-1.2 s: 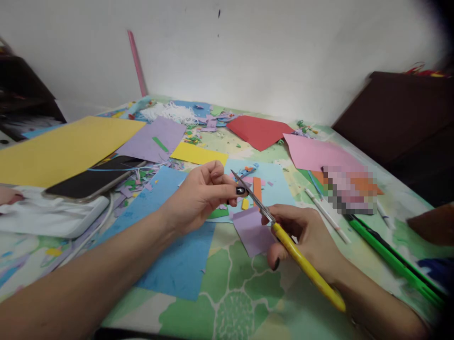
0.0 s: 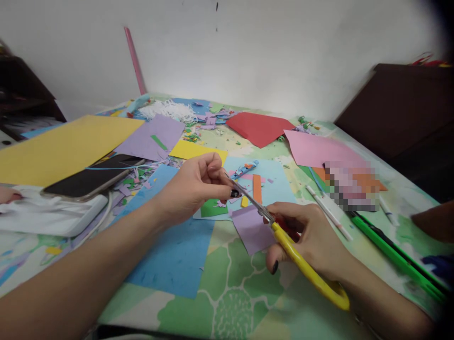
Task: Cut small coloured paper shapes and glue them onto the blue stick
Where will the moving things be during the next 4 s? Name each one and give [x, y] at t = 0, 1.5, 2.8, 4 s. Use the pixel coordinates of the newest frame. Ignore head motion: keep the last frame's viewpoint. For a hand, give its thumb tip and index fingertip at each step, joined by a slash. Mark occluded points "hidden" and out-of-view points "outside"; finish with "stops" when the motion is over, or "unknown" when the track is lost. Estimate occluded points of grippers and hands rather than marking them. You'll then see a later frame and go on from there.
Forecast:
scissors with yellow and red handles: [281, 232] [304, 196] stops
small purple paper cutout: [232, 185] [260, 210] [258, 204] [256, 206]
left hand: [232, 195]/[212, 173] [261, 209]/[260, 208] [260, 211]/[261, 201] [257, 209]/[256, 197]
right hand: [256, 256]/[268, 238] [262, 212]/[261, 217] [263, 209]/[262, 214] [265, 209]/[259, 209]

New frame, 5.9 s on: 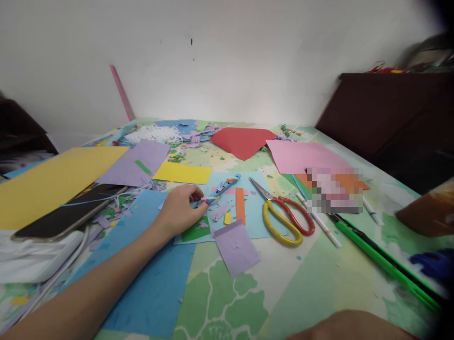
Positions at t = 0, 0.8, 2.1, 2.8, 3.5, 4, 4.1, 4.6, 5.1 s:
decorated blue paper stick: [223, 188] [222, 191] [228, 174] [233, 178] [233, 181] [232, 184] [237, 186] [247, 190] [246, 191]
left hand: [207, 201]/[205, 201] [204, 209]/[203, 206] [228, 211]/[223, 197] [232, 215]/[226, 205] [233, 221]/[229, 195] [234, 221]/[233, 198] [235, 222]/[234, 199] [237, 230]/[239, 207] [237, 232]/[238, 208]

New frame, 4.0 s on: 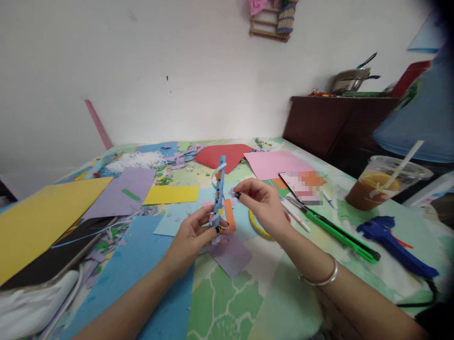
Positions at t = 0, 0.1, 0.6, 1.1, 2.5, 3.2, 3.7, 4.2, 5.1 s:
small purple paper cutout: [232, 193] [231, 193] [234, 194] [233, 195] [251, 181] [244, 185] [236, 183] [237, 186] [232, 185]
decorated blue paper stick: [219, 196] [222, 197] [228, 199] [227, 200] [238, 210] [237, 225] [235, 227] stops
left hand: [225, 226]/[222, 208] [226, 227]/[223, 209] [228, 234]/[228, 215] [229, 234]/[227, 215] [232, 247]/[231, 226] [218, 206]/[222, 202] [236, 190]/[239, 179] [237, 193]/[237, 180] [230, 190]/[233, 180]
right hand: [239, 195]/[236, 193] [239, 195]/[236, 193] [237, 195]/[241, 190] [236, 194]/[241, 191] [257, 180]/[268, 175] [248, 186]/[258, 179] [245, 186]/[254, 181] [245, 187]/[255, 183] [343, 226]/[344, 218]

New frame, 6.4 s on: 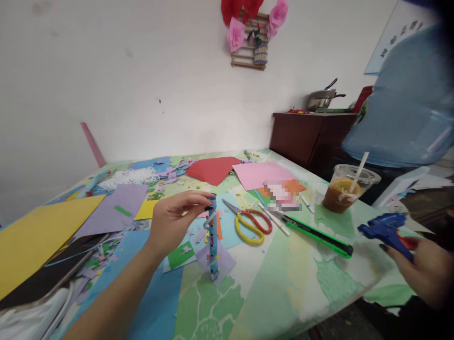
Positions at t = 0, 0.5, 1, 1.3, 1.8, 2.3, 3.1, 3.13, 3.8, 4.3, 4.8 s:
blue hot glue gun: [341, 239] [317, 244] [267, 252] [261, 250] [260, 251] [259, 252] [312, 263] [313, 263] [289, 234] [274, 235] [280, 236]
left hand: [206, 204]/[211, 206] [206, 205]/[211, 210] [207, 208]/[212, 211] [207, 209]/[212, 212] [207, 210]/[212, 212] [207, 209]/[211, 212] [208, 209]/[211, 210] [209, 209]/[211, 210] [215, 208]/[203, 191] [223, 218]/[209, 194] [222, 217]/[211, 198]

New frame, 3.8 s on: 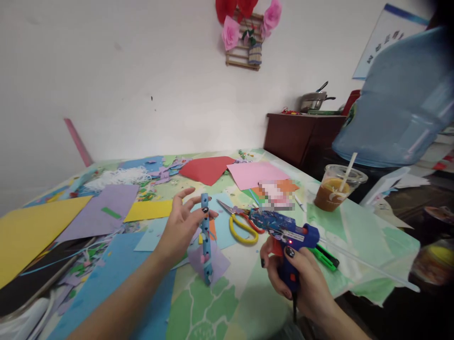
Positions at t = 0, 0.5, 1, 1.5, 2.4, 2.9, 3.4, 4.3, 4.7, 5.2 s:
small purple paper cutout: hidden [222, 218] [223, 221] [219, 215] [219, 216] [205, 202] [203, 199] [199, 199] stops
decorated blue paper stick: [206, 239] [204, 233] [203, 232] [201, 232] [199, 234] [200, 234] [201, 233] [196, 236] stops
blue hot glue gun: [284, 233] [270, 236] [275, 236] [363, 225] [358, 231] stops
left hand: [209, 208]/[197, 191] [217, 218]/[204, 194] [217, 218]/[205, 198] [214, 214]/[202, 198] [214, 215]/[202, 198] [215, 216]/[211, 206] [214, 217]/[211, 210] [201, 202]/[208, 212] [201, 201]/[209, 212] [200, 199]/[207, 216]
right hand: [285, 246]/[268, 259] [268, 249]/[256, 260] [270, 248]/[259, 260] [355, 233]/[368, 233] [226, 218]/[225, 221] [212, 199]/[212, 202] [208, 199]/[208, 201] [206, 198]/[209, 205] [208, 200]/[209, 205] [208, 198]/[205, 204]

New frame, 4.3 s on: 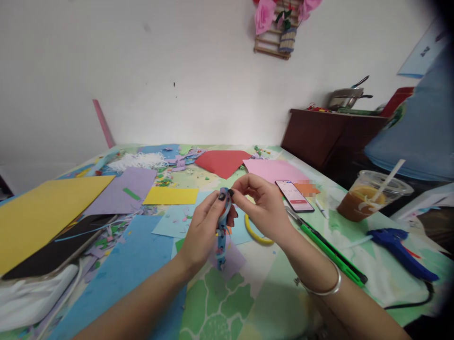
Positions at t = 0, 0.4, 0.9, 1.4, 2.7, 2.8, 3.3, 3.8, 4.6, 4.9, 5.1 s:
decorated blue paper stick: [221, 230] [221, 229] [221, 229] [220, 229] [223, 230] [224, 230] [223, 230] [222, 230] [203, 212] [205, 208] [214, 196]
left hand: [228, 195]/[233, 206] [228, 194]/[234, 207] [227, 192]/[232, 211] [223, 191]/[229, 211] [228, 196]/[230, 215] [227, 197]/[230, 214] [227, 195]/[232, 211] [222, 193]/[230, 205] [191, 177]/[209, 176] [180, 173]/[198, 176] [193, 184]/[195, 184]
right hand: [233, 192]/[236, 199] [235, 194]/[237, 200] [236, 191]/[233, 198] [240, 194]/[227, 192] [235, 195]/[233, 195] [235, 194]/[235, 197] [234, 194]/[235, 198] [237, 192]/[233, 187] [209, 244]/[208, 212] [210, 242]/[210, 207] [217, 229]/[218, 197]

